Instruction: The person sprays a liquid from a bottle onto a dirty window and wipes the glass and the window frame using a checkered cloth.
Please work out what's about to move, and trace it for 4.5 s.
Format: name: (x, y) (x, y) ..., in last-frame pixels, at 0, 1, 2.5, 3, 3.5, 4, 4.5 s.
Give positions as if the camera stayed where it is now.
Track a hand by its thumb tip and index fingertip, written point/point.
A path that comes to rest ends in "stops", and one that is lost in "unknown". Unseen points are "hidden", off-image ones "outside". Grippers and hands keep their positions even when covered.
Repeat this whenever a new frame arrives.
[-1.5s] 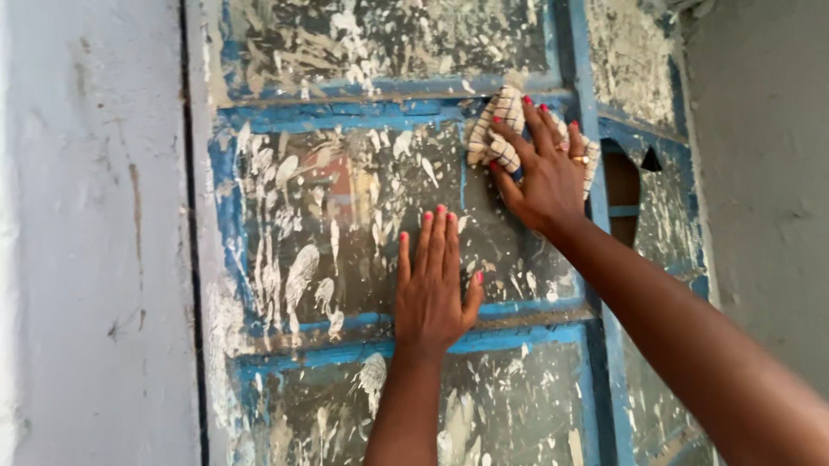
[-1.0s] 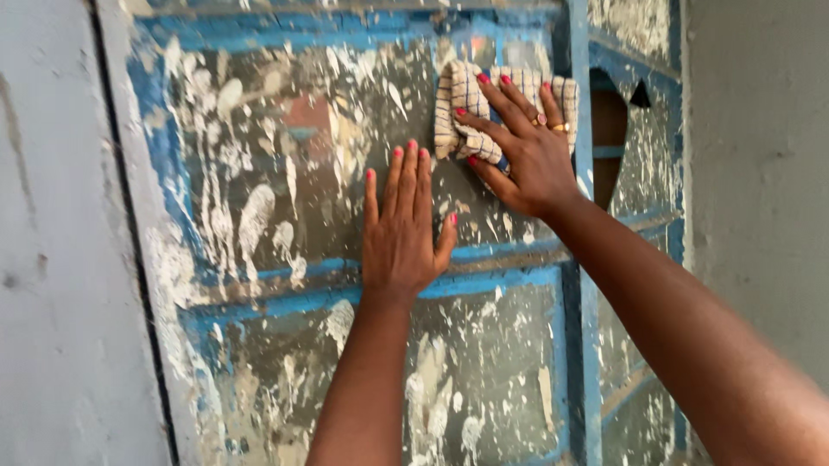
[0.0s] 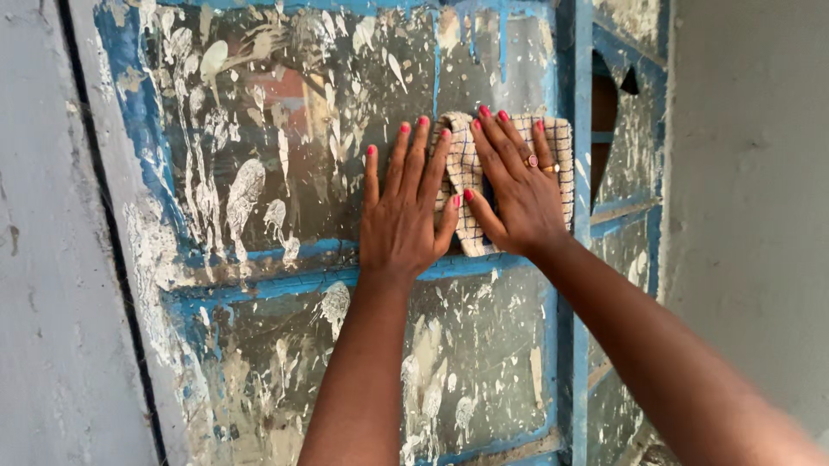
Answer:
checkered cloth with blue stripe: (505, 181) (507, 182) (511, 180) (509, 181) (510, 167) (501, 178) (502, 113)
left hand: (455, 198)/(441, 129) (466, 207)/(445, 134) (459, 207)/(442, 136) (446, 210)/(438, 135) (442, 209)/(433, 136) (443, 209)/(429, 134) (447, 202)/(425, 129)
right hand: (466, 190)/(479, 121) (473, 191)/(481, 127) (474, 204)/(491, 135) (462, 223)/(481, 154) (482, 187)/(488, 130) (460, 233)/(468, 158) (481, 119)/(495, 87)

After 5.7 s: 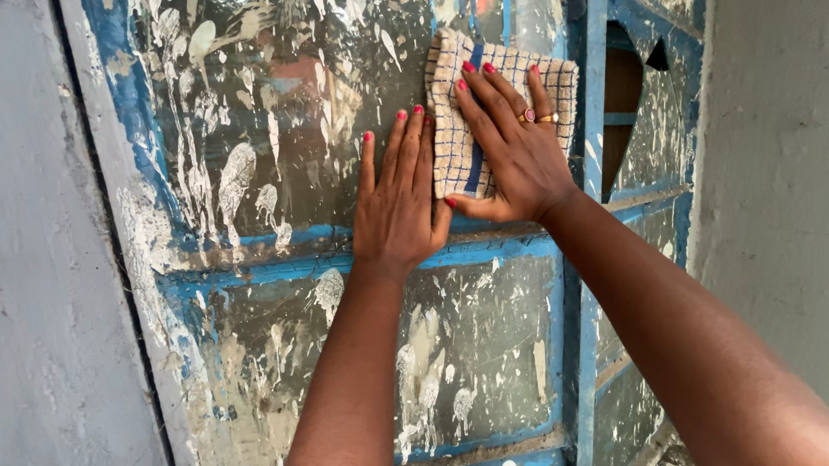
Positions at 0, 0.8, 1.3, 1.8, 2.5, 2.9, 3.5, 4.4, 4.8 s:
checkered cloth with blue stripe: (500, 114) (507, 103) (513, 96) (513, 95) (513, 93) (511, 97) (490, 121) stops
left hand: (445, 199)/(421, 120) (435, 196)/(419, 117) (439, 195)/(422, 117) (424, 170)/(399, 95) (427, 176)/(405, 98) stops
right hand: (444, 198)/(462, 84) (449, 167)/(462, 84) (464, 144)/(512, 63) (465, 146)/(509, 65) (467, 144)/(492, 77) (464, 143)/(495, 74) (462, 176)/(470, 99) stops

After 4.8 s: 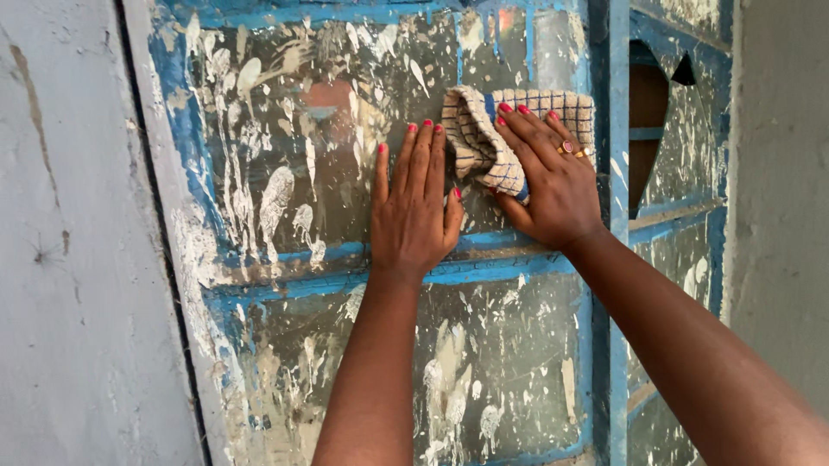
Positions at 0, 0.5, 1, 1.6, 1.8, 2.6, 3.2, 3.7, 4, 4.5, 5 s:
checkered cloth with blue stripe: (518, 140) (538, 125) (535, 125) (518, 139) (518, 143) (494, 182) (504, 205) (506, 210) (491, 206) (487, 191) (492, 176)
left hand: (452, 195)/(433, 129) (455, 196)/(436, 129) (453, 195)/(436, 130) (453, 198)/(438, 129) (456, 198)/(439, 129) (453, 217)/(444, 175) (457, 215)/(461, 179) (487, 222)/(529, 170) (535, 248)/(530, 201) (533, 201)/(530, 141) (559, 226)/(540, 143)
right hand: (497, 193)/(498, 121) (502, 169)/(529, 98) (497, 175)/(522, 103) (497, 196)/(498, 123) (494, 195)/(499, 121) (479, 236)/(472, 164) (566, 136)/(590, 68) (579, 157)/(587, 92) (573, 150)/(588, 93) stops

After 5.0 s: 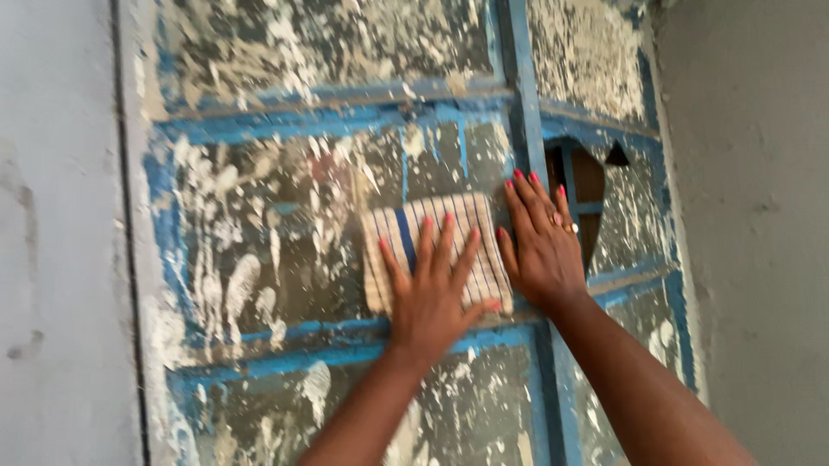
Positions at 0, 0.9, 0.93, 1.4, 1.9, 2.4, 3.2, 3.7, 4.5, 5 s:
checkered cloth with blue stripe: (437, 256) (429, 254) (430, 254) (404, 158) (428, 217) (435, 219) (404, 158) (418, 169) (425, 191) (390, 166)
left hand: (500, 300)/(475, 228) (493, 303)/(485, 241) (492, 302)/(488, 243) (453, 189)/(470, 147) (460, 280)/(486, 248) (456, 286)/(493, 257) (427, 205)/(459, 179) (448, 225)/(473, 192) (449, 256)/(477, 225) (436, 217)/(450, 180)

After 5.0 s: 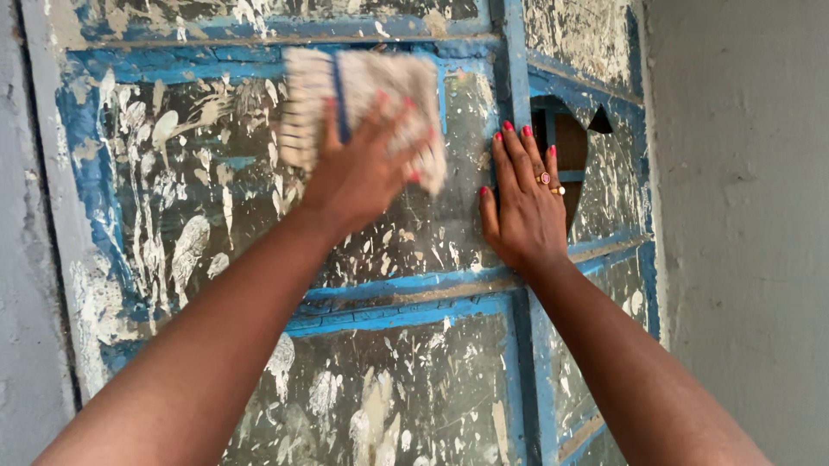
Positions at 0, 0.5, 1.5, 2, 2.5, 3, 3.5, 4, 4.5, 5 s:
checkered cloth with blue stripe: (363, 116) (352, 107) (348, 132) (340, 193) (204, 207) (329, 227) (398, 318) (358, 339) outside (461, 362)
left hand: (414, 175)/(430, 135) (405, 167)/(421, 125) (396, 190)/(414, 151) (371, 249)/(392, 213) (272, 215)/(258, 173) (372, 263)/(393, 228) (438, 361)/(451, 324) (311, 317)/(338, 293) (351, 464)/(353, 417) (364, 411)/(402, 360)
right hand: (489, 190)/(500, 135) (490, 191)/(501, 136) (489, 189)/(498, 138) (488, 188)/(496, 138) (490, 189)/(499, 141) (491, 189)/(496, 141) (492, 189)/(501, 142) (413, 267)/(408, 195) (442, 411)/(449, 383) (409, 416)/(422, 369)

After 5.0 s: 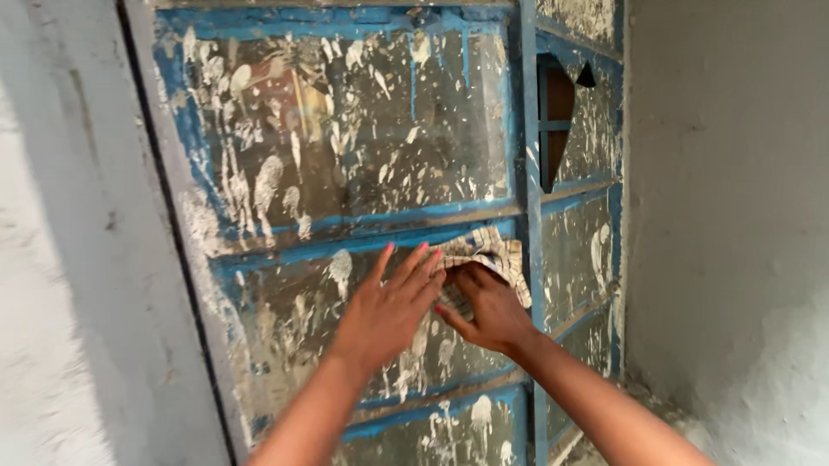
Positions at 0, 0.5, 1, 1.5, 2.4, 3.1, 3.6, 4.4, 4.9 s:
checkered cloth with blue stripe: (479, 269) (467, 291) (474, 278) (454, 298) (457, 319) (465, 300) (489, 265) (491, 264) (496, 272)
left hand: (413, 301)/(440, 265) (426, 238)/(455, 208) (424, 232)/(450, 197) (427, 237)/(451, 196) (428, 230)/(447, 187) (415, 197)/(410, 146) (420, 220)/(436, 177) (443, 238)/(425, 192) (444, 240)/(427, 194)
right hand: (442, 308)/(448, 276) (444, 308)/(454, 257) (446, 329)/(430, 291) (426, 340)/(415, 302) (419, 373)/(413, 322) (436, 345)/(422, 305) (453, 301)/(454, 254) (454, 299)/(455, 258) (461, 280)/(470, 241)

